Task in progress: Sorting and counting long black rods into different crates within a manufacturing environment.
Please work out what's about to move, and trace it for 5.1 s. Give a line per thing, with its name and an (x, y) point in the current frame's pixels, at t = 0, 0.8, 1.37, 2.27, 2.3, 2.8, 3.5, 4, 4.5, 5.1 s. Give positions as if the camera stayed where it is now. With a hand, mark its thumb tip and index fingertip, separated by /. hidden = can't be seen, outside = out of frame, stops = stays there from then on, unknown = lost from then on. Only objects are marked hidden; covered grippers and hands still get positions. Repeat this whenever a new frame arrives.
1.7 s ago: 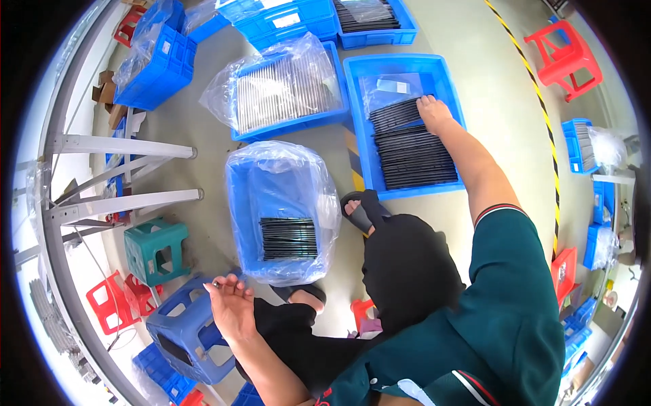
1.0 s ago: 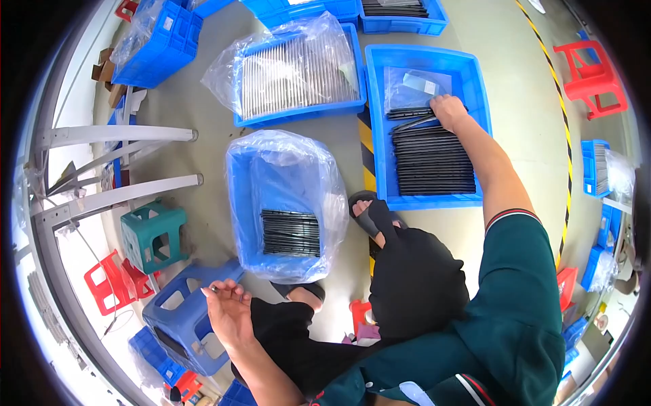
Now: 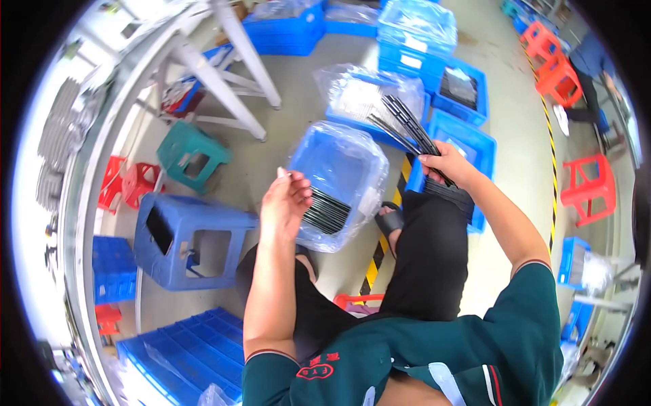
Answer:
first bundle of black rods: (417, 137) (309, 176) (314, 154) (344, 135) (336, 139) (309, 165) (319, 178) (328, 153) (382, 110) (309, 165)
left hand: (279, 170)/(296, 177) (239, 172)/(258, 173) (275, 171)/(291, 180) (305, 188)/(323, 199) (308, 189)/(328, 200) (265, 180)/(280, 188) (252, 170)/(271, 172) (300, 178)/(313, 191) (314, 200)/(322, 220) (292, 182)/(308, 194)
right hand: (421, 160)/(427, 161) (315, 204)/(322, 202) (312, 176)/(317, 176) (337, 140)/(345, 150) (326, 152)/(336, 159) (312, 185)/(317, 181) (316, 201)/(325, 197) (318, 168)/(325, 172) (363, 106)/(365, 117) (308, 175)/(317, 179)

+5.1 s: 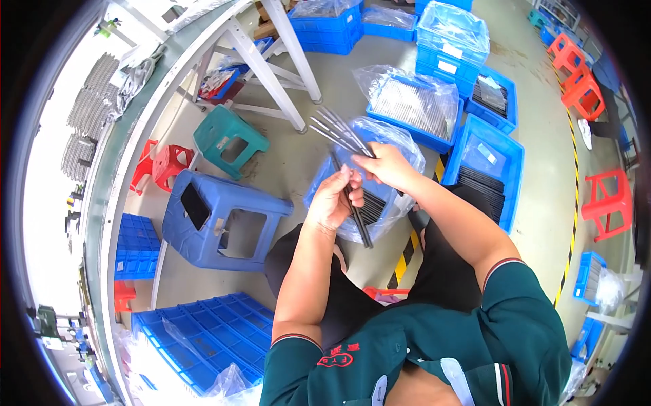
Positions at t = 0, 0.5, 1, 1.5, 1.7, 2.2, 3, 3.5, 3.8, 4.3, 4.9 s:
first bundle of black rods: (356, 150) (361, 162) (366, 168) (376, 133) (376, 137) (380, 149) (355, 170) (364, 166) (371, 154) (382, 157) (366, 190)
left hand: (341, 164)/(355, 177) (296, 151)/(313, 155) (314, 146)/(330, 152) (356, 161)/(367, 175) (374, 169)/(382, 185) (358, 165)/(374, 177) (299, 152)/(314, 155) (349, 154)/(358, 168) (353, 159)/(364, 173) (368, 177)/(373, 196) (356, 167)/(369, 181)
right hand: (355, 159)/(363, 165) (365, 178)/(370, 177) (363, 178)/(371, 181) (369, 146)/(376, 152) (366, 142)/(373, 150) (374, 141)/(380, 149) (364, 176)/(374, 180) (359, 163)/(367, 171) (365, 148)/(369, 155) (391, 113)/(397, 121) (362, 146)/(368, 151)

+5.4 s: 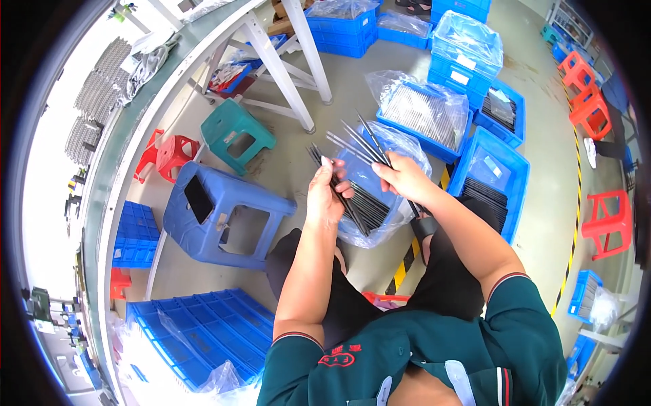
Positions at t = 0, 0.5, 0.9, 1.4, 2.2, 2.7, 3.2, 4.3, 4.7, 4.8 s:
first bundle of black rods: (356, 178) (352, 176) (357, 178) (365, 189) (371, 197) (336, 190) (339, 189) (372, 217) (374, 205) (369, 204)
left hand: (322, 158)/(338, 165) (311, 153)/(329, 155) (323, 152)/(339, 155) (355, 163)/(367, 174) (362, 167)/(377, 179) (310, 156)/(326, 161) (315, 154)/(330, 157) (374, 184)/(383, 198) (361, 168)/(377, 179) (357, 166)/(373, 177)
right hand: (374, 166)/(381, 173) (377, 182)/(386, 185) (372, 179)/(380, 183) (373, 152)/(376, 158) (369, 160)/(375, 166) (373, 170)/(381, 177) (375, 184)/(382, 187) (429, 101)/(427, 113) (364, 157)/(371, 166) (360, 158)/(366, 168)

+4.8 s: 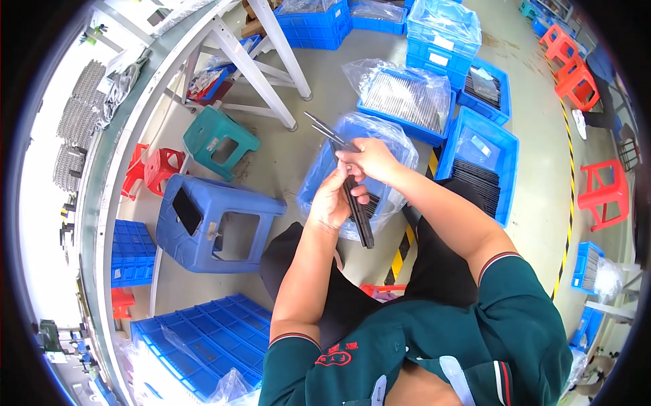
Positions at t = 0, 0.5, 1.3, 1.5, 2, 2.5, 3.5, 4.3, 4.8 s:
first bundle of black rods: (354, 198) (320, 186) (338, 185) (345, 192) (363, 215) (358, 204) (333, 182) (366, 201) (356, 191)
left hand: (337, 161)/(355, 170) (290, 156)/(306, 157) (321, 155)/(335, 162) (334, 158)/(347, 169) (369, 184)/(377, 200) (341, 164)/(359, 174) (311, 153)/(329, 156) (367, 172)/(376, 188) (339, 160)/(357, 172)
right hand: (341, 152)/(348, 162) (354, 172)/(355, 171) (350, 154)/(358, 159) (350, 144)/(353, 152) (416, 83)/(417, 96) (341, 152)/(359, 158) (359, 173)/(358, 172) (367, 113)/(370, 125) (353, 146)/(365, 157)

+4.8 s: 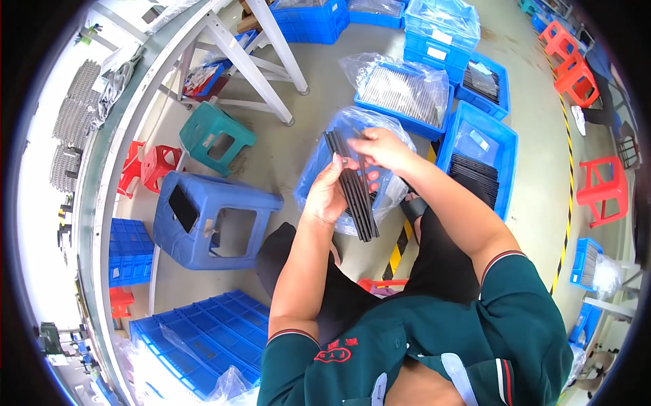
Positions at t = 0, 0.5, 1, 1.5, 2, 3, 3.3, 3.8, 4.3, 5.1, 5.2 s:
first bundle of black rods: (352, 187) (323, 184) (329, 180) (344, 190) (349, 198) (356, 151) (354, 170) (356, 179) stops
small metal ring gauge: hidden hidden hidden hidden hidden hidden (254, 190) (253, 191) (257, 191) (323, 156) (327, 155)
left hand: (333, 156)/(352, 167) (302, 153)/(320, 156) (313, 151)/(330, 155) (329, 155)/(343, 166) (342, 167)/(356, 179) (247, 189)/(270, 186) (239, 187)/(265, 194) (240, 186)/(263, 196) (241, 186)/(267, 192) (313, 150)/(329, 160) (315, 149)/(330, 159)
right hand: (348, 141)/(360, 152) (350, 152)/(342, 155) (348, 169)/(337, 152) (332, 144)/(338, 156) (369, 104)/(374, 119) (333, 148)/(346, 149) (343, 173)/(354, 169) (353, 179)/(357, 172) (364, 170)/(362, 169) (488, 193)/(485, 183) (485, 194)/(482, 183)

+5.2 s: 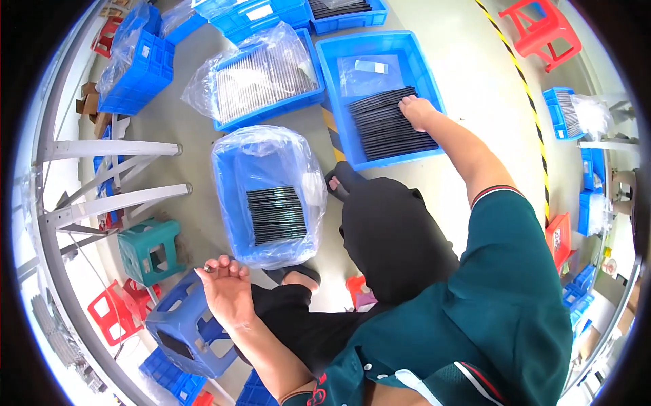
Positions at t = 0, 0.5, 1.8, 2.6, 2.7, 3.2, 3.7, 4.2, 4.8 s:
second bundle of black rods: (384, 101) (381, 103) (265, 136) (211, 257) (203, 251) (194, 224) (202, 159) (204, 250) (226, 270)
small metal ring gauge: (207, 268) (209, 264) hidden hidden hidden hidden (228, 281) hidden hidden
left hand: (195, 273)/(213, 269) (197, 268)/(213, 263) (190, 271)/(206, 265) (181, 280)/(193, 271) (193, 273)/(208, 266) (228, 267)/(250, 266) (220, 281)/(242, 274) (208, 275)/(228, 270) (174, 292)/(186, 284)
right hand: (415, 118)/(405, 108) (409, 120)/(399, 109) (298, 167)/(301, 154) (230, 283)/(234, 274) (221, 278)/(224, 270) (199, 244)/(212, 240) (197, 180)/(212, 184) (219, 265)/(222, 248) (246, 278)/(254, 266)

